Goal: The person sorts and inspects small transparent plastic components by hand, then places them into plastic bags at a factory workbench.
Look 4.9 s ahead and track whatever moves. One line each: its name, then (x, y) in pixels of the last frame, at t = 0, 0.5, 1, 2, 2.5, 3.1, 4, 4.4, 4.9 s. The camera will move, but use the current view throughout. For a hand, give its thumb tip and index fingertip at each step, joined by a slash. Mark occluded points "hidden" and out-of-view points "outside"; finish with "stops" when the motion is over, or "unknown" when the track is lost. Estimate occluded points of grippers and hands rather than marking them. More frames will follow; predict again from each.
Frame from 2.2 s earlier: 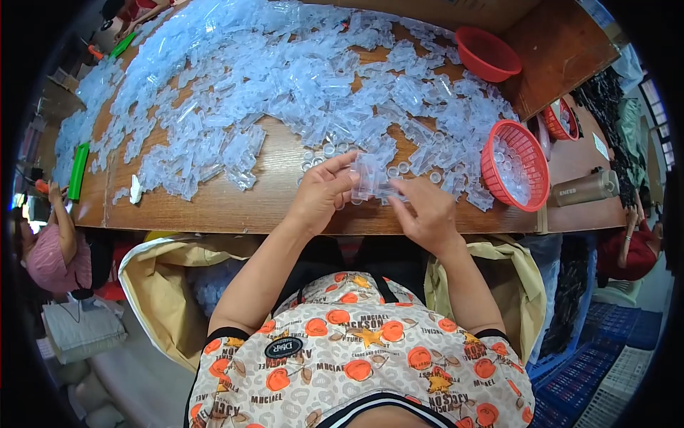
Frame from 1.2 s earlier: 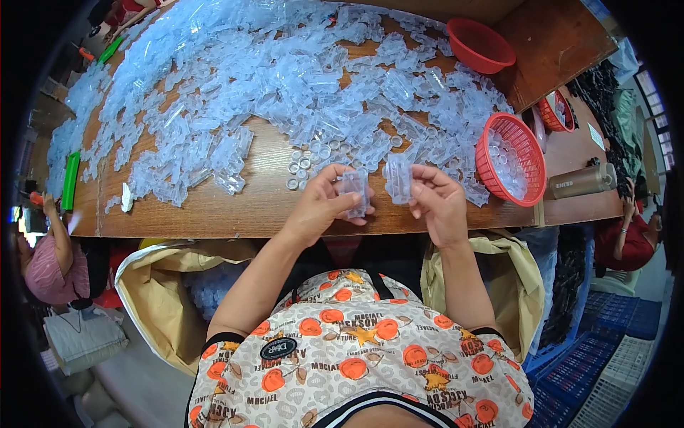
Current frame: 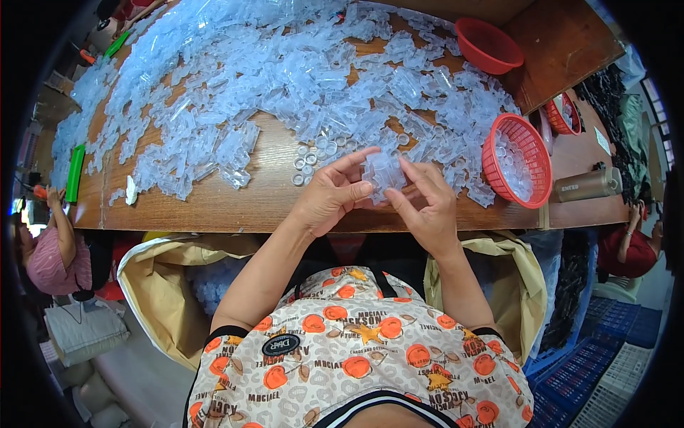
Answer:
clear plastic shell piece: (377, 175) (379, 176) (378, 176) (379, 181) (379, 184) (380, 183) (376, 197) (350, 179) (365, 190)
clear plastic shell piece: (388, 174) (390, 175) (384, 177) (390, 180) (385, 185) (385, 184) (381, 198) (354, 180) (370, 191)
left hand: (372, 183)/(377, 152) (375, 194)/(377, 154) (378, 199)/(377, 155) (369, 173)/(379, 155) (374, 193)/(377, 156) (375, 195)/(379, 157) (368, 195)/(377, 159) (344, 174)/(350, 155) (363, 185)/(367, 166)
right hand: (390, 193)/(401, 159) (395, 193)/(404, 159) (388, 200)/(394, 167) (393, 194)/(406, 163) (392, 199)/(396, 168) (391, 203)/(395, 170) (393, 202)/(375, 200) (395, 162)/(398, 154) (387, 189)/(384, 173)

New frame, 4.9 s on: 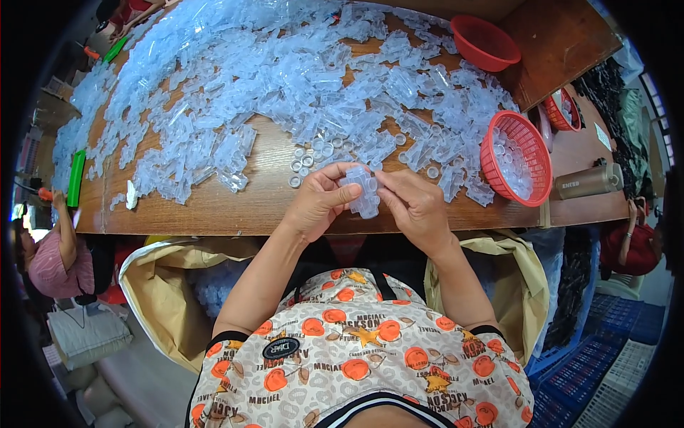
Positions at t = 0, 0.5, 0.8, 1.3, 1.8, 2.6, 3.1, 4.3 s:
clear plastic shell piece: (361, 192) (335, 179) (337, 192) (359, 188) (353, 184) (367, 199) (367, 194) (361, 214)
clear plastic shell piece: (366, 193) (339, 180) (341, 193) (363, 189) (358, 185) (371, 200) (371, 195) (365, 215)
left hand: (359, 186)/(363, 167) (331, 174)/(337, 157) (338, 188)/(342, 167) (357, 181)/(363, 164) (351, 180)/(354, 164) (367, 191)/(369, 178) (365, 186)/(368, 170) (363, 215)/(369, 188)
right hand: (383, 190)/(380, 174) (402, 174)/(400, 168) (381, 171)/(380, 163) (389, 172)/(384, 172) (392, 171)/(392, 165) (385, 190)/(378, 177) (389, 192)/(387, 173) (386, 205)/(386, 182)

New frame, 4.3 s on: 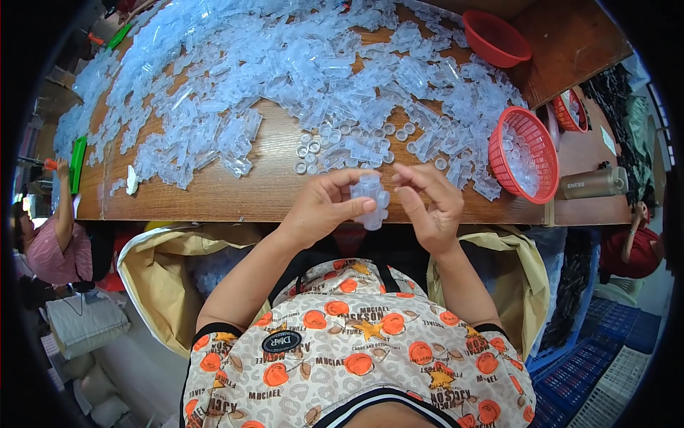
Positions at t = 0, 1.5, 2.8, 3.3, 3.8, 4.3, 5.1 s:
left hand: (371, 202)/(378, 175) (347, 126)/(353, 93) (275, 297)/(270, 297) (267, 292)/(266, 289) (229, 260)/(224, 249) (261, 143)/(251, 116) (319, 178)/(327, 159)
right hand: (395, 193)/(396, 169) (395, 174)/(399, 159) (408, 177)/(404, 167) stops

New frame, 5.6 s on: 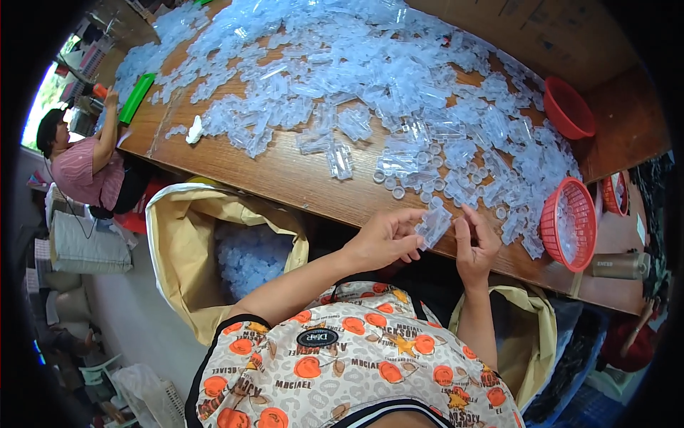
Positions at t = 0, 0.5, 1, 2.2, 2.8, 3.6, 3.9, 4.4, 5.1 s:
clear plastic shell piece: (433, 226) (375, 192) hidden (417, 219) stops
clear plastic shell piece: hidden hidden hidden hidden (461, 155) (461, 155) (457, 156) (499, 165) (471, 204)
left hand: (419, 239)/(429, 213) (370, 207)/(368, 180) (312, 133)/(301, 121) (421, 228)/(426, 203) (414, 210)/(419, 201) stops
right hand: (460, 220)/(464, 206) (459, 216)/(461, 206) (460, 215)/(461, 207) (432, 231)/(428, 224) (457, 214)/(461, 204) (473, 169)/(480, 153) (453, 161)/(461, 144) (512, 155)/(503, 152) (485, 194)/(480, 188)

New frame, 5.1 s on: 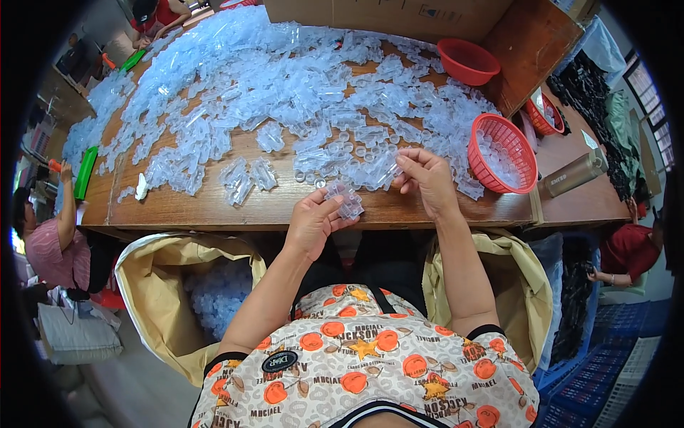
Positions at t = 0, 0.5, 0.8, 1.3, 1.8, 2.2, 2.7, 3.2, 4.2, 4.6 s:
clear plastic shell piece: (344, 199) (351, 199) (353, 200) (359, 207) (364, 205) (366, 206) (365, 207) (371, 199) (358, 190) (367, 204)
clear plastic shell piece: (385, 168) (388, 181) (375, 186) (365, 204) (371, 205) (374, 204) (372, 203) (375, 197) (390, 197) (371, 204)
left hand: (339, 196)/(343, 188) (340, 196)/(348, 184) (331, 190)/(351, 186) (340, 193)/(357, 185) (348, 199)/(359, 189) (357, 205)/(366, 192) (350, 200)/(365, 192) (366, 214)/(366, 187) (345, 196)/(356, 182) (372, 225)/(368, 186)
right hand: (400, 158)/(396, 155) (403, 185)/(401, 176) (391, 202)/(396, 187) (382, 221)/(384, 212) (375, 221)/(380, 203) (383, 214)/(393, 199) (380, 207)/(383, 187) (377, 207)/(379, 186) (392, 197)/(400, 180) (382, 212)/(383, 183)

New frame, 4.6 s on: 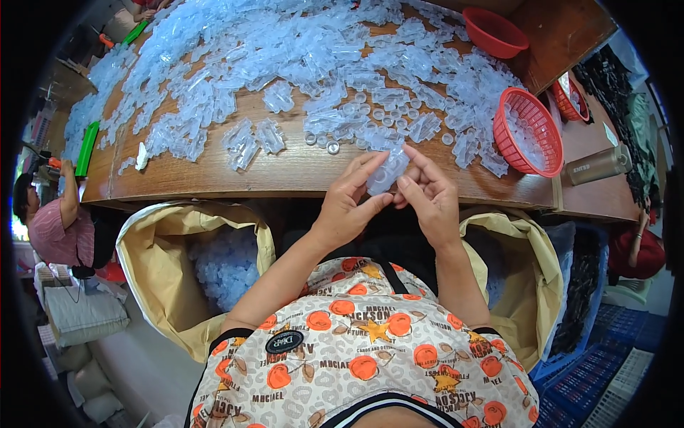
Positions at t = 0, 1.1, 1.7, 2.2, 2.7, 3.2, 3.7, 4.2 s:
clear plastic shell piece: (385, 172) (379, 167) (380, 169) (383, 174) (383, 176) (379, 175) (365, 203) (373, 174)
clear plastic shell piece: (391, 172) (387, 167) (386, 170) (389, 175) (389, 177) (386, 176) (370, 203) (378, 176)
left hand: (389, 196)/(386, 153) (363, 165)/(371, 141) (372, 183)/(371, 143) (372, 188)/(375, 148) (375, 191)/(377, 149) (375, 184)/(376, 148) (356, 211)/(372, 171) (365, 167)/(372, 157)
right hand: (400, 182)/(403, 150) (394, 190)/(401, 160) (391, 200)/(397, 171) (394, 204)/(402, 177) (392, 202)/(398, 177) (378, 197)/(395, 165) (389, 206)/(371, 215) (417, 126)/(416, 124)

